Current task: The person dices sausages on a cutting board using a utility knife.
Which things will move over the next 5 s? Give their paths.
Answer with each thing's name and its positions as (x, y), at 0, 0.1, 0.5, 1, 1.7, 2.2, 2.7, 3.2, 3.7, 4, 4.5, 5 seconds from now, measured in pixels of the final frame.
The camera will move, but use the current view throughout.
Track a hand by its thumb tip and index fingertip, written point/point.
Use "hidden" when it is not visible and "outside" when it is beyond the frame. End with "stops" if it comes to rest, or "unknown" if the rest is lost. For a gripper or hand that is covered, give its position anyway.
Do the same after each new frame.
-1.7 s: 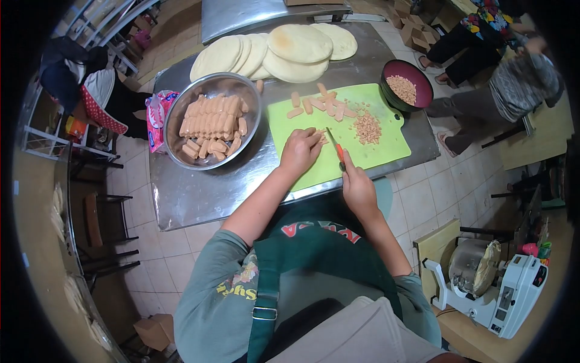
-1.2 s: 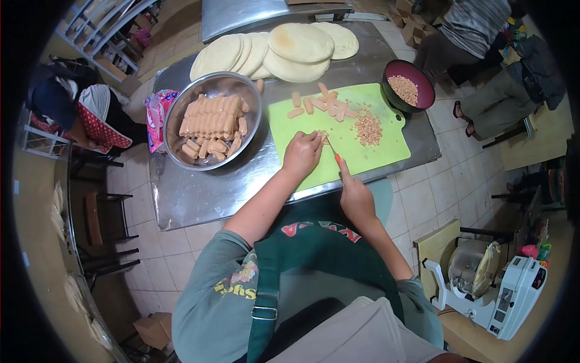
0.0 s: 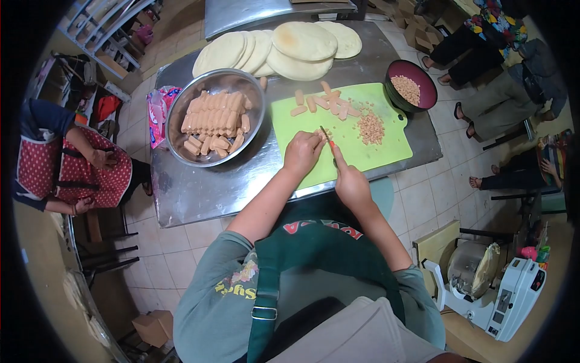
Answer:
red-handled utility knife: (332, 144) (333, 150) (343, 157) (338, 165) (333, 159) (326, 146) (337, 169) (322, 147) (335, 170) (328, 156) (318, 147) (332, 167)
left hand: (324, 143)/(321, 140) (323, 143)/(320, 141) (322, 146)/(322, 140) (320, 145)/(320, 142) (318, 147)/(318, 143) (316, 148)/(315, 145) (316, 148)/(313, 147) (315, 148)/(312, 149) stops
right hand: (340, 174)/(336, 147) (344, 182)/(339, 154) (349, 185)/(349, 158) (349, 199)/(344, 169) (345, 189)/(340, 162) (337, 174)/(331, 148) (351, 200)/(346, 173) (336, 174)/(327, 148) (349, 202)/(341, 174) (340, 184)/(335, 159) (331, 174)/(324, 150) (346, 195)/(339, 170)

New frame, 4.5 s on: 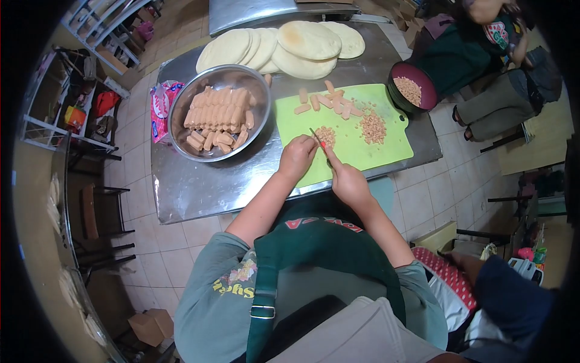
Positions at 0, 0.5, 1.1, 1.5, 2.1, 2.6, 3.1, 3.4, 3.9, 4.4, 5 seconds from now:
red-handled utility knife: (323, 144) (337, 165) (324, 152) (321, 148) (335, 167) (321, 152) (326, 156) (319, 152) (328, 160) (324, 168) (315, 157)
left hand: (316, 147)/(314, 146) (315, 148)/(313, 146) (314, 149)/(314, 146) (314, 149)/(313, 147) (312, 150)/(312, 146) (310, 147)/(308, 144) (308, 147)/(305, 145) (309, 146)/(304, 145) (307, 148)/(304, 146) (306, 148)/(302, 146) (304, 149)/(299, 149)
right hand: (335, 172)/(328, 148) (349, 193)/(343, 168) (342, 182)/(328, 154) (339, 179)/(326, 151) (347, 193)/(341, 168) (336, 184)/(325, 155) (339, 184)/(332, 158) (332, 180)/(324, 155) (343, 189)/(334, 162) (338, 196)/(330, 172) (332, 188)/(321, 161)

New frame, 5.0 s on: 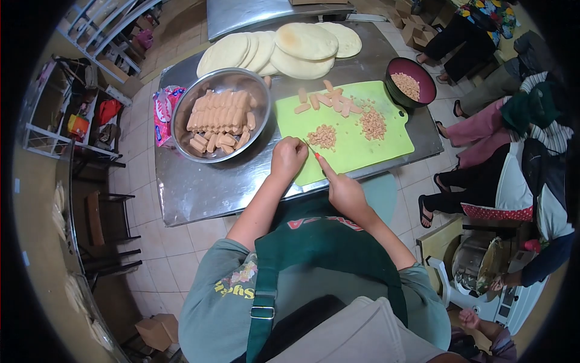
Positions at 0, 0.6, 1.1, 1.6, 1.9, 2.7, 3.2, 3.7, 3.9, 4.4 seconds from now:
red-handled utility knife: (316, 155) (355, 154) (398, 107) stops
bunch of thin-cut sausage: (322, 137) (322, 137) (324, 137) (359, 128) (372, 117) hidden hidden hidden hidden hidden
left hand: (305, 148)/(301, 147) (307, 146)/(303, 140) (325, 157)/(309, 127) (359, 136)/(352, 123) (369, 126)/(367, 111) (363, 116)/(365, 106) (336, 148)/(329, 143) (361, 105)/(361, 98) (348, 110)/(346, 100) (330, 110)/(324, 107)
right hand: (334, 185)/(322, 158) (358, 185)/(355, 164) (392, 125)/(396, 117) stops

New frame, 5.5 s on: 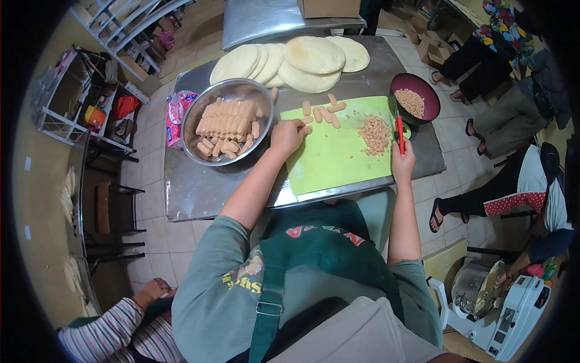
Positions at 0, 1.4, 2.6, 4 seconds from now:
red-handled utility knife: (400, 123) (384, 151) (372, 162) (339, 162)
sausage half: hidden hidden (338, 137) (327, 155)
left hand: (310, 129)/(303, 128) (306, 121)/(306, 117) (339, 142)/(337, 134) (323, 165)/(328, 160)
right hand: (394, 142)/(397, 137) (380, 176)/(386, 159) (378, 184)/(377, 172) (348, 186)/(345, 163)

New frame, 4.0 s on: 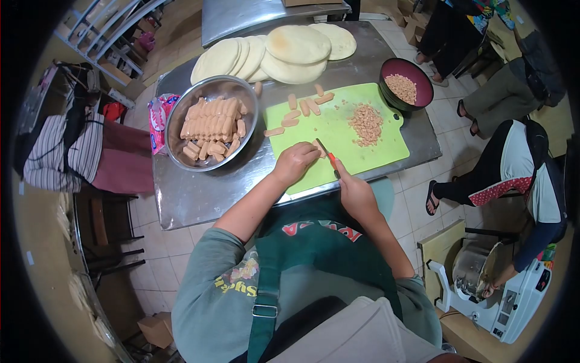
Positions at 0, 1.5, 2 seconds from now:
red-handled utility knife: (331, 156) (329, 158) (346, 175)
right hand: (341, 180)/(337, 157) (344, 186)/(336, 162) (361, 201)/(355, 177)

